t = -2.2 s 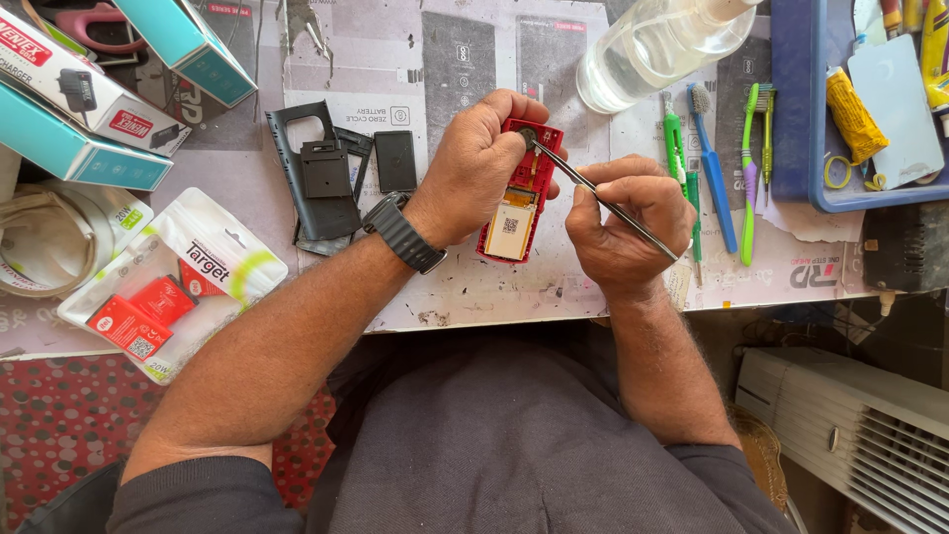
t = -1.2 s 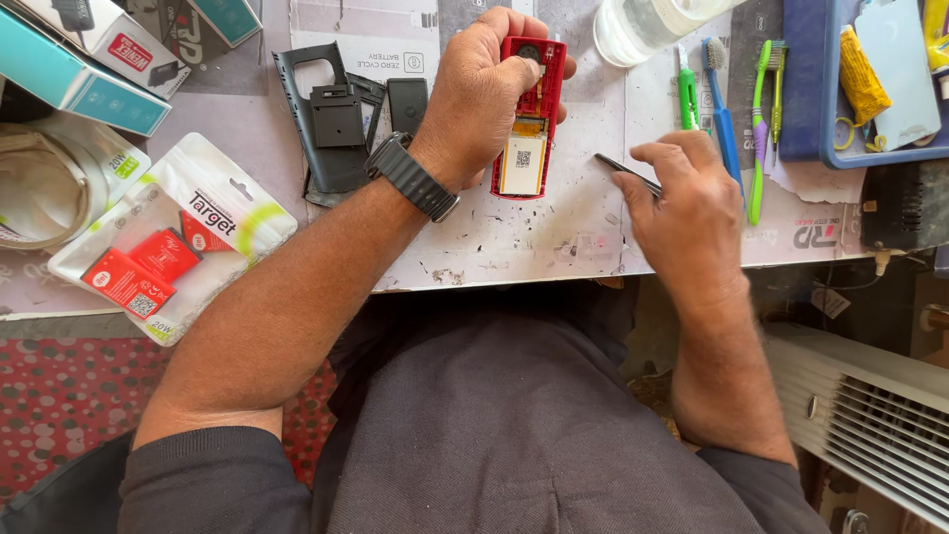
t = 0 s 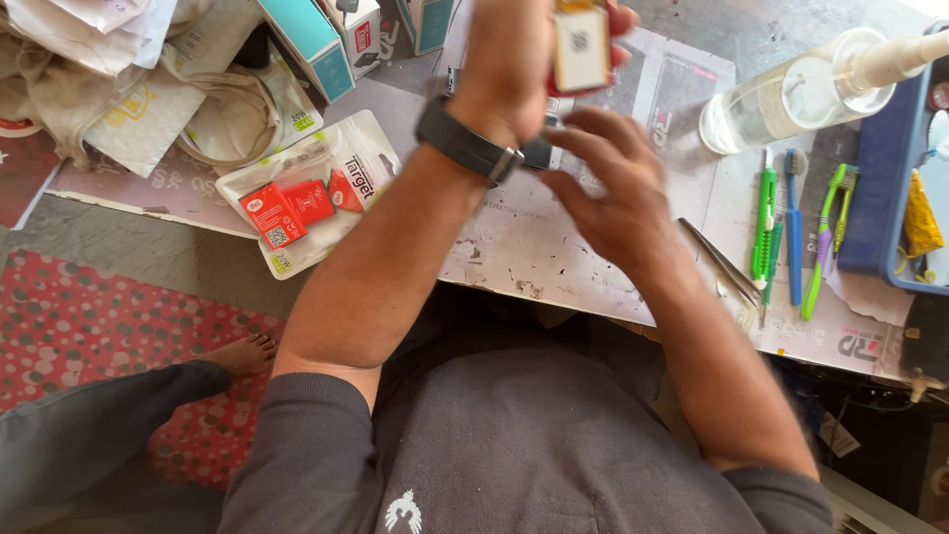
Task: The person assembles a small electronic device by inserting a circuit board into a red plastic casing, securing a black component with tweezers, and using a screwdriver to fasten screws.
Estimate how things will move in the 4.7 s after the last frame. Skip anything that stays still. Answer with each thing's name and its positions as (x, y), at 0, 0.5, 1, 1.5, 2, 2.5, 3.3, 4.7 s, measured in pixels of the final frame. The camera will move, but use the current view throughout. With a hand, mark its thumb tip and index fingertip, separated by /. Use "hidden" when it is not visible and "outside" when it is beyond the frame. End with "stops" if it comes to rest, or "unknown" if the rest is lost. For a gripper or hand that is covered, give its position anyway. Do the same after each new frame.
red phone casing: (581, 30) outside (605, 29) (672, 163) (679, 164) (679, 164) (673, 163) (671, 183)
small black plastic cover plate: hidden hidden (600, 170) (716, 138) (710, 136) (709, 135) (691, 134) (689, 155)
left hand: outside outside outside (688, 93)/(707, 136) (692, 107)/(705, 145) (697, 122)/(713, 143) (689, 132)/(710, 122) (686, 156)/(707, 144)
right hand: (546, 176)/(555, 138) (483, 152)/(490, 98) (602, 204)/(607, 152) (699, 168)/(764, 117) (694, 171)/(751, 121) (705, 163)/(756, 112) (722, 144)/(726, 112) (709, 143)/(708, 137)

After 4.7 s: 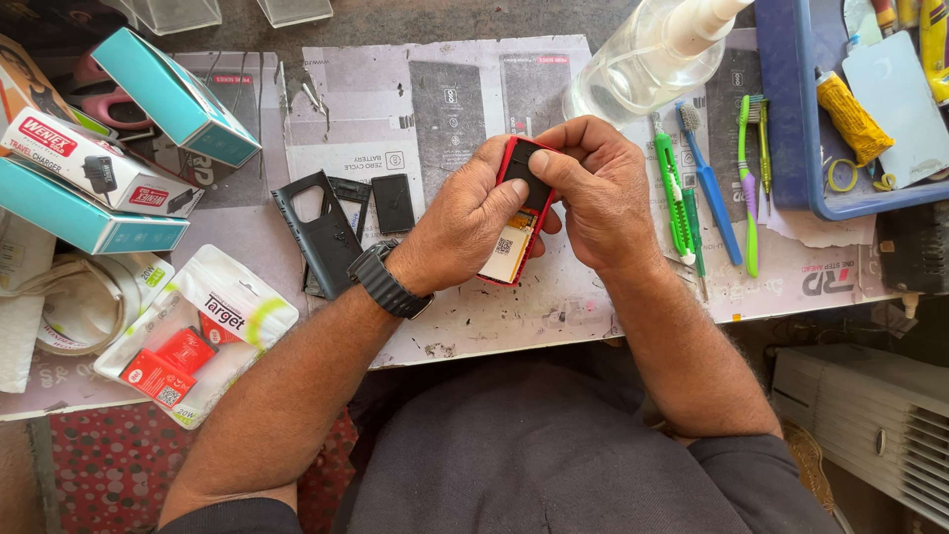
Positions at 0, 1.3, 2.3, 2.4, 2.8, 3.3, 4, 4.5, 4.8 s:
red phone casing: (519, 212) (514, 217) (518, 218) (534, 221) (537, 219) (521, 227) (491, 253) stops
small black plastic cover plate: (528, 174) (523, 175) (531, 193) (543, 203) (543, 211) (526, 220) (501, 212) stops
left hand: (518, 182)/(541, 156) (515, 194)/(512, 180) (521, 205)/(500, 203) (535, 215)/(517, 207) (542, 230)/(519, 216) (538, 254)/(501, 219) (487, 310)/(455, 287) (301, 236)/(298, 225) (340, 258)/(332, 242)
right hand: (540, 157)/(542, 146) (526, 189)/(527, 150) (636, 236)/(640, 217) (637, 244)/(636, 218) (637, 234)/(632, 214) (629, 239)/(626, 234) (612, 262)/(614, 253) (473, 257)/(467, 251) (678, 170)/(678, 153)

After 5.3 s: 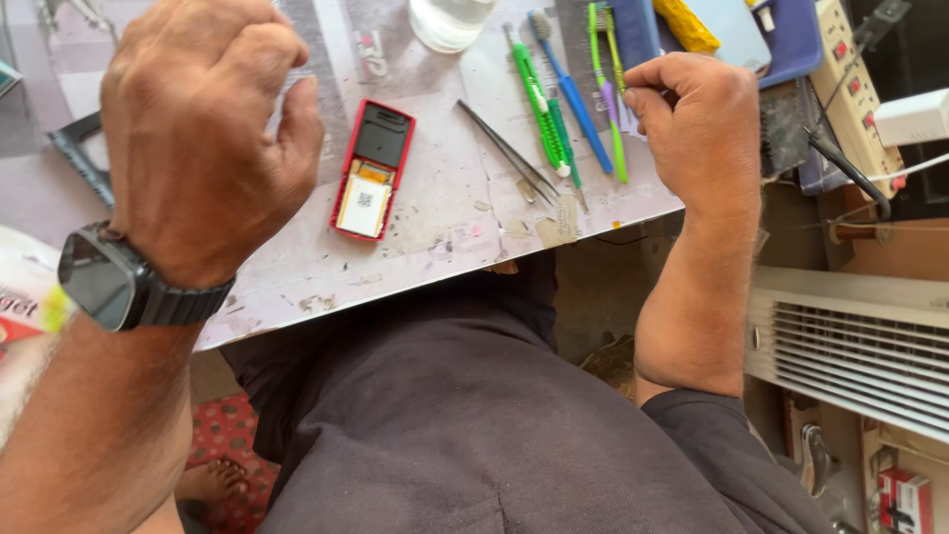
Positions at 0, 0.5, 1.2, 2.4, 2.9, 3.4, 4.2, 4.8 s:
lime green precision screwdriver: (615, 59) (615, 59) (608, 44) (192, 146) (134, 112) (297, 46) (407, 22) (374, 31)
tiny screw: hidden hidden hidden hidden hidden hidden (288, 98) (257, 90)
left hand: (271, 107)/(276, 93) (259, 108)/(264, 102) (275, 80)/(274, 86) unknown
right hand: (632, 91)/(632, 81) (670, 109)/(670, 93) (623, 84)/(616, 77) (167, 178)/(120, 97) (106, 158)/(46, 73) (277, 89)/outside (380, 40)/outside (349, 49)/(366, 18)

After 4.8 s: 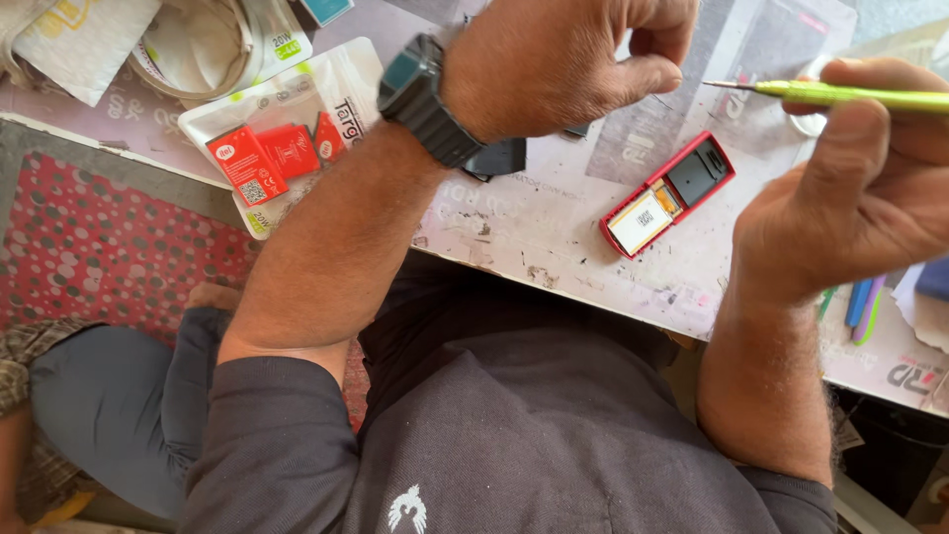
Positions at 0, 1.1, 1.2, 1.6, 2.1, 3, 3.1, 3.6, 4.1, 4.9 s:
lime green precision screwdriver: (845, 96) (836, 136) (833, 136) (821, 130) (820, 125) (819, 121) (821, 122) (826, 129) (828, 126) (843, 204)
tiny screw: (707, 83) (681, 90) (680, 90) (674, 89) (677, 87) (686, 85) (687, 86) (687, 87) (689, 86) (748, 171)
left hand: (675, 82)/(656, 70) (668, 122)/(647, 89) (671, 122)/(650, 89) (676, 124)/(655, 92) (677, 122)/(653, 91) (687, 119)/(661, 86) (689, 120)/(662, 87) (688, 124)/(658, 86) (691, 127)/(660, 87) (666, 206)/(703, 167)
right hand: (856, 107)/(872, 88) (811, 142)/outside (806, 139)/outside (788, 135)/outside (789, 130)/outside (787, 123)/(946, 113) (788, 124)/(948, 114) (793, 132)/outside (796, 126)/outside (814, 201)/(940, 199)

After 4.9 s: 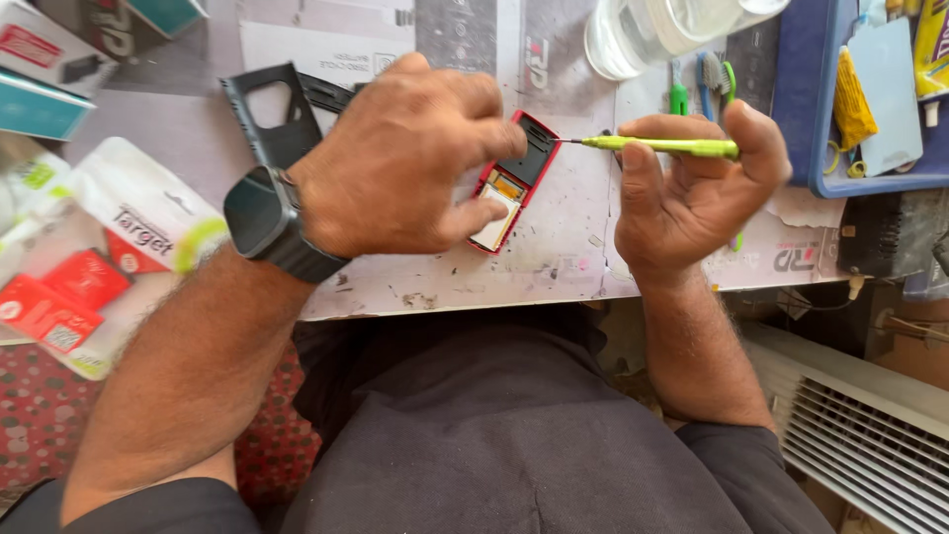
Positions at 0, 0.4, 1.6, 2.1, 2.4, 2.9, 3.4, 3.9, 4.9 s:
lime green precision screwdriver: (657, 145) (633, 158) (631, 154) (623, 153) (623, 153) (589, 149) (595, 147) (593, 142) (600, 137)
left hand: (494, 207)/(512, 157) (499, 214)/(508, 171) (515, 221)/(510, 169) (517, 223)/(509, 171) (517, 227)/(507, 174) (511, 228)/(507, 178) (508, 222)/(511, 173) (501, 220)/(518, 167) (505, 219)/(520, 171)
right hand: (634, 148)/(733, 115) (607, 162)/(688, 127) (606, 158)/(687, 123) (597, 160)/(673, 120) (595, 159)/(668, 120) (579, 155)/(610, 114) (601, 150)/(619, 110) (597, 134)/(612, 101) (592, 132)/(612, 94)

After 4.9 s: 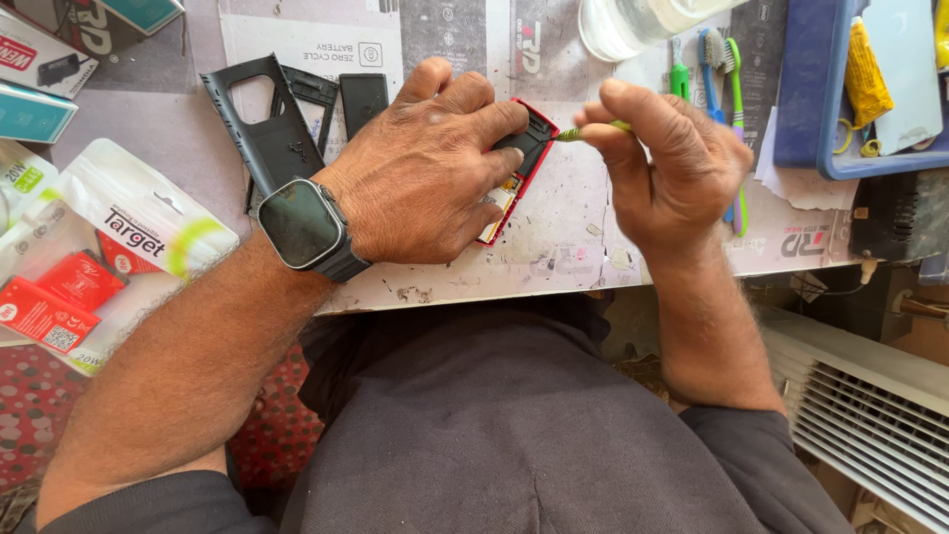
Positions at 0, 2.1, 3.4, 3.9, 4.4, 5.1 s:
red phone casing: (517, 171) (478, 182) stops
small black plastic cover plate: (529, 139) hidden (498, 145) stops
lime green precision screwdriver: (596, 131) (278, 172) (480, 74) (513, 66) (535, 71) (543, 107)
tiny screw: hidden hidden (391, 141) (427, 117) stops
left hand: (496, 215)/(511, 163) (300, 6)/outside (367, 113)/(377, 91) (428, 141)/(425, 121) (428, 117)/(428, 108) (448, 145)/(415, 123)
right hand: (588, 124)/(610, 84) (296, 155)/(254, 94) (489, 56)/outside (517, 60)/outside (544, 63)/outside (550, 114)/(622, 49)

